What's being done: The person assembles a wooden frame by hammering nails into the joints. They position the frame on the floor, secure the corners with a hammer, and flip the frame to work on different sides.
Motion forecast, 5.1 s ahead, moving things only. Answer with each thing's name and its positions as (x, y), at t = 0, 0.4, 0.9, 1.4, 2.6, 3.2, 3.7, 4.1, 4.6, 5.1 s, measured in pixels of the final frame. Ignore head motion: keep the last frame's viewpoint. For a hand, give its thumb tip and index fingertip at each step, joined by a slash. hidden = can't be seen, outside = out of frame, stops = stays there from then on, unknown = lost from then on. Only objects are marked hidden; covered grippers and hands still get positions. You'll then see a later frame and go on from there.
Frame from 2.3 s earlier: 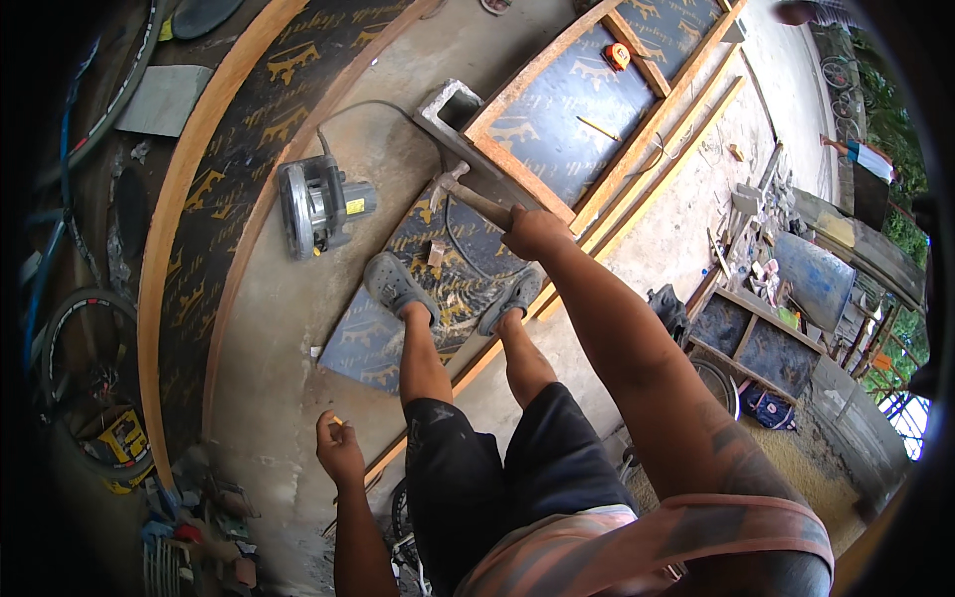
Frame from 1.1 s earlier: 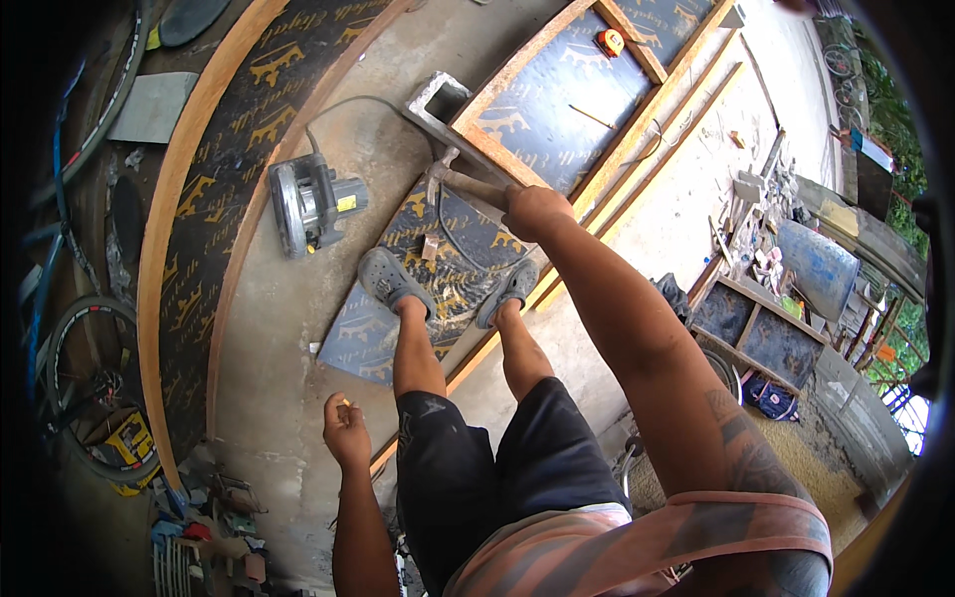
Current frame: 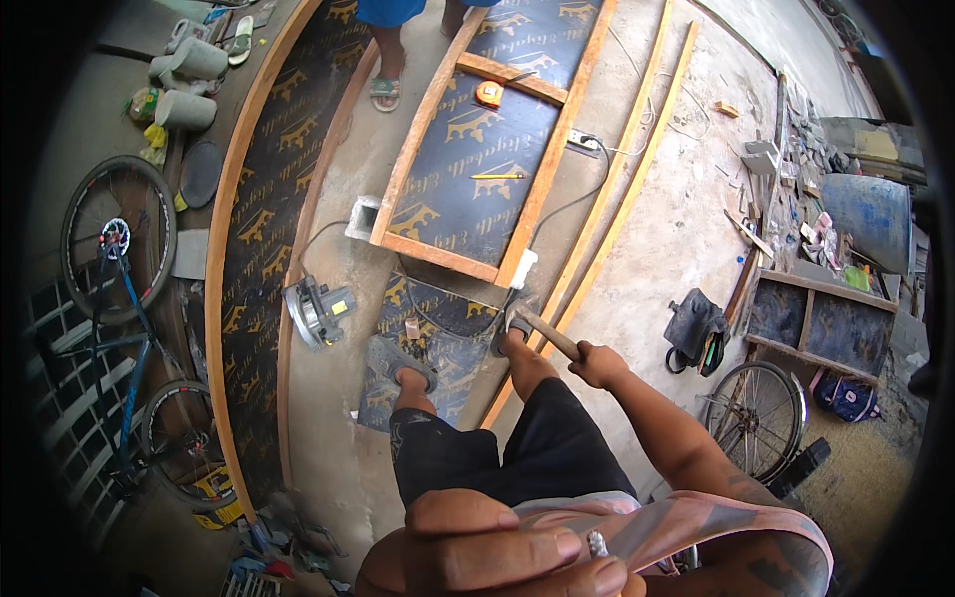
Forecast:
claw hammer with wooden handle: (546, 331) (563, 267) (530, 170) (551, 161) (550, 141) (514, 152) (455, 178) (457, 163) (462, 171) (456, 181)
cigarette: (598, 549) (643, 536) (699, 218) stops
long metal nail: hidden hidden hidden (471, 136) (450, 441) (447, 338) hidden hidden hidden hidden
left hand: (665, 560)/outside (766, 498)/(719, 550) (592, 225)/(495, 132) (479, 126)/(477, 139) (430, 441)/(436, 451) (438, 337)/(437, 339) (399, 256)/(401, 263) (427, 238)/(419, 244) (428, 236)/(425, 243) (427, 245)/(426, 254)
right hand: (574, 368)/(585, 356) (592, 306)/(601, 294) (573, 203)/(583, 194) (589, 178)/(594, 167) (589, 141)/(581, 136) (553, 150)/(547, 137) (484, 148)/(479, 139) (484, 144)/(471, 130) (474, 157)/(466, 151) (464, 172)/(472, 165)

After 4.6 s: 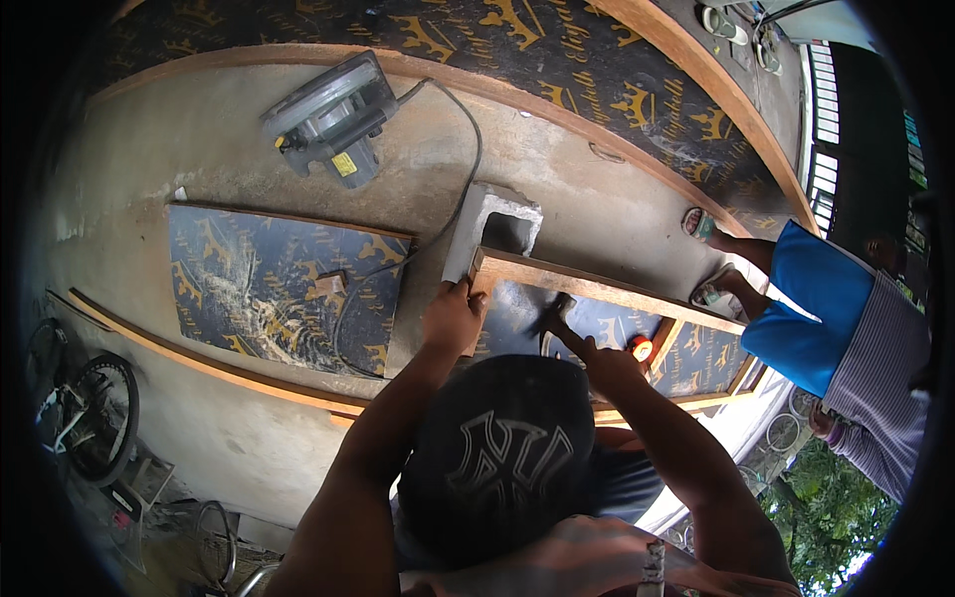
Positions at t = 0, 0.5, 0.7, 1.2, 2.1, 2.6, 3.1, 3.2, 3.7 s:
claw hammer with wooden handle: (571, 337) (559, 330) (567, 337) (566, 339) (568, 340) (610, 226) (608, 180) (587, 197) (575, 205)
left hand: (485, 298)/(468, 284) (466, 290)/(448, 281) (468, 297)/(451, 289) (486, 203)/(489, 210) (498, 216)/(498, 225) (499, 223)/(501, 232) stops
right hand: (595, 365)/(595, 341) (574, 346)/(577, 346) (578, 360)/(581, 356) (586, 366)/(585, 346) (591, 369)/(587, 350) (609, 270)/(616, 258) (597, 215)/(601, 207) (589, 230)/(591, 219) (589, 235)/(592, 223)

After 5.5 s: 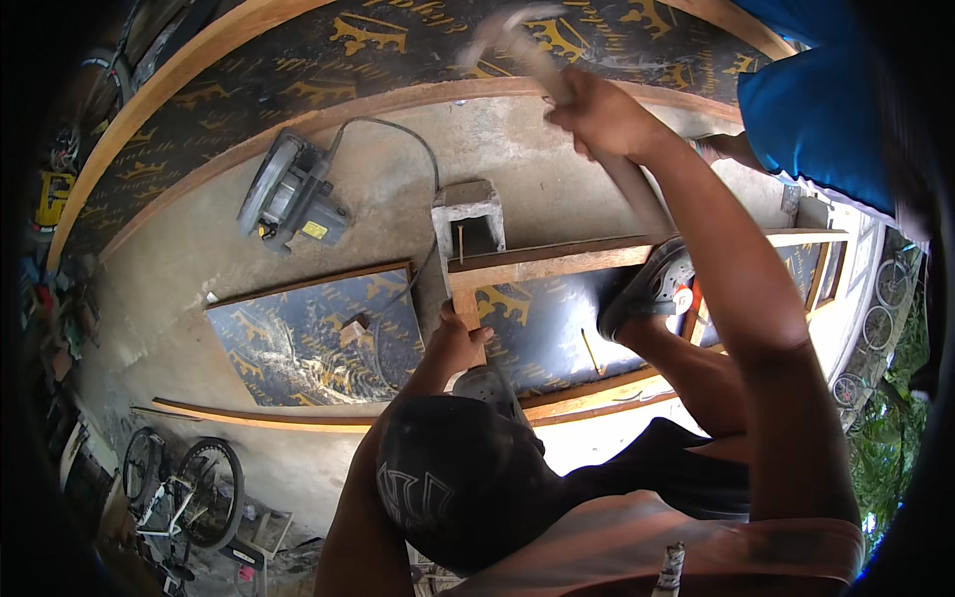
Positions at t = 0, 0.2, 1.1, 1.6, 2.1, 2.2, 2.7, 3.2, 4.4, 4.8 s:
claw hammer with wooden handle: (555, 82) (522, 195) (512, 161) (561, 118) (604, 68) (583, 222) (523, 212) (526, 205) (614, 105) (617, 57)
right hand: (557, 143)/(564, 132) (562, 196)/(558, 178) (557, 181)/(551, 156) (566, 155)/(572, 146) (567, 114)/(576, 111) (550, 182)/(555, 170) (561, 228)/(554, 204) (564, 224)/(560, 202) (574, 131)/(579, 136) (574, 82)/(577, 82)

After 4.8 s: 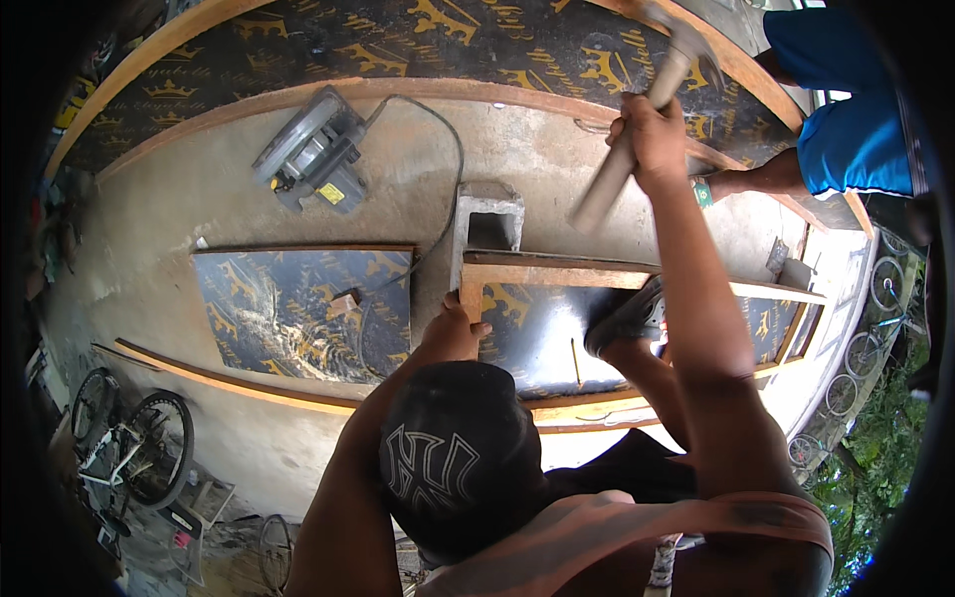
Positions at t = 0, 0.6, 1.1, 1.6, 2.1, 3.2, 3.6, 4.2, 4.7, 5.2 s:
claw hammer with wooden handle: (654, 101) (530, 237) (540, 211) (530, 211) (612, 351) (577, 327) (540, 410) (489, 353) (487, 373) (487, 343)
left hand: (486, 327)/(451, 302) (487, 327)/(455, 306) (483, 333)/(450, 307) (486, 332)/(454, 304) (462, 349)/(435, 322) (474, 319)/(430, 278) (341, 441)/(335, 422) (392, 493)/(343, 440) stops
right hand: (612, 115)/(613, 116) (569, 236)/(562, 218) (564, 231)/(559, 215) (563, 261)/(557, 245) (584, 362)/(600, 363) (566, 350)/(579, 341) (528, 416)/(527, 416) (484, 347)/(476, 351) (477, 369)/(472, 376) (477, 335)/(467, 341)

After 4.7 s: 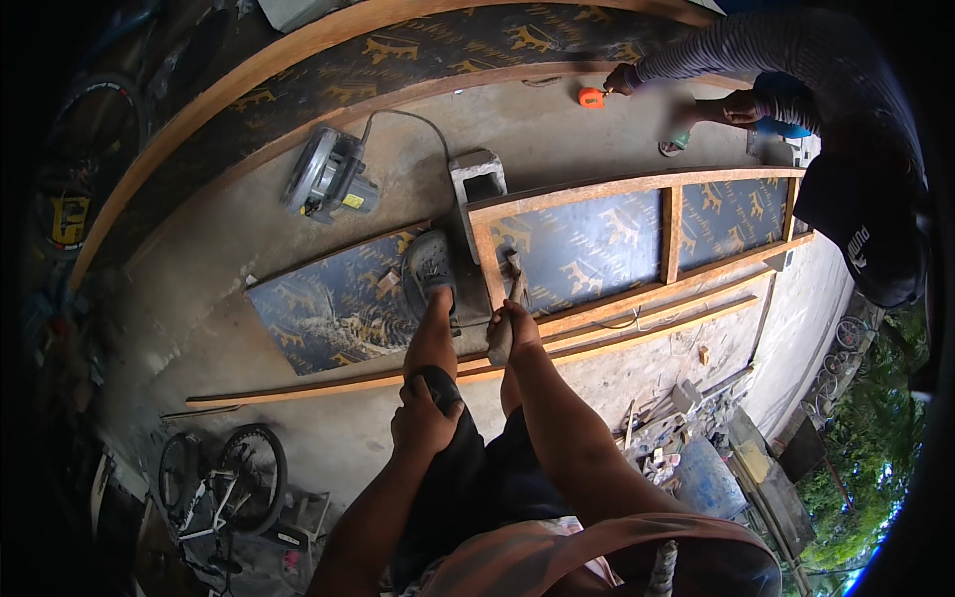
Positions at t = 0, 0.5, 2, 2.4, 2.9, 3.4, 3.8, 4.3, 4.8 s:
claw hammer with wooden handle: (512, 296) (504, 271) (561, 357) (596, 435) (578, 433) (600, 424) (606, 419) (622, 412) (617, 424)
cigarette: (662, 569) (662, 569) (662, 569) outside outside (343, 447) (367, 445) (376, 465) (416, 449)
left hand: (459, 406)/(414, 378) (461, 410)/(416, 383) (478, 413)/(455, 379) unknown
right hand: (503, 295)/(501, 301) (495, 267)/(488, 274) (549, 393)/(562, 381) (580, 449)/(586, 448) (563, 451)/(565, 450) (588, 438)/(588, 431) (590, 434)/(591, 432) (609, 434)/(614, 425) (605, 443)/(607, 439)

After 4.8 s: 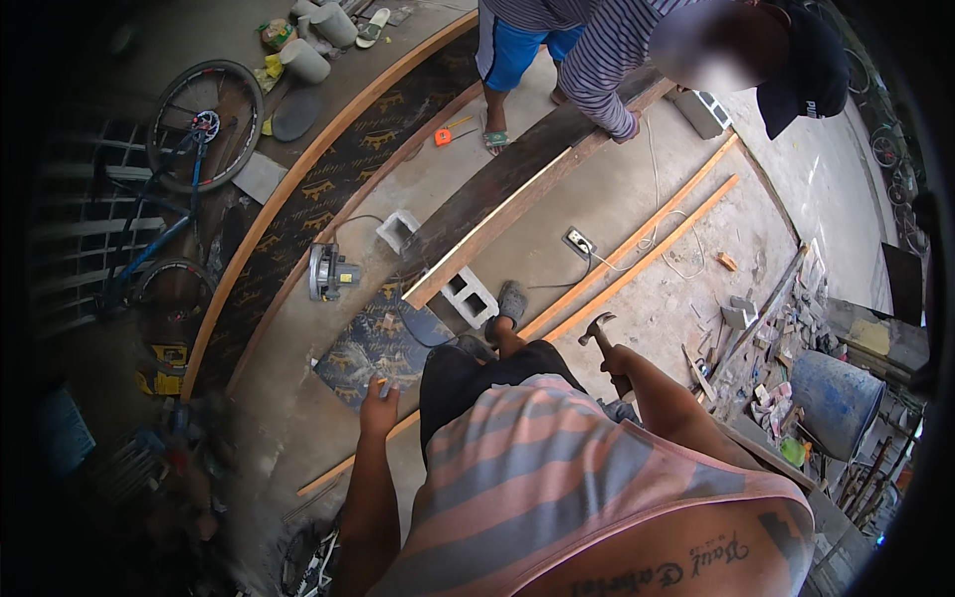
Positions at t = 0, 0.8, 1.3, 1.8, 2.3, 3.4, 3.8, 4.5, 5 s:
claw hammer with wooden handle: (606, 348) (603, 367) (633, 414) (649, 374) (626, 344) (510, 303) (552, 257) stops
cigarette: (385, 388) (393, 389) (398, 382) (443, 423) (492, 434) (463, 343) (585, 406) (593, 386) hidden
left hand: (397, 385)/(375, 373) (402, 386)/(385, 378) (408, 390)/(394, 377) (455, 424)/(446, 418) (504, 436)/(500, 430) (468, 347)/(460, 338) (566, 416)/(577, 395) (542, 349)/(546, 336) (468, 292)/(465, 295)
right hand: (601, 370)/(608, 368) (599, 394)/(611, 387) (622, 435)/(638, 431) (650, 396)/(659, 382) (647, 365)/(647, 354) (531, 315)/(533, 303) (550, 271)/(557, 270) (554, 266)/(563, 262) (546, 270)/(555, 266)

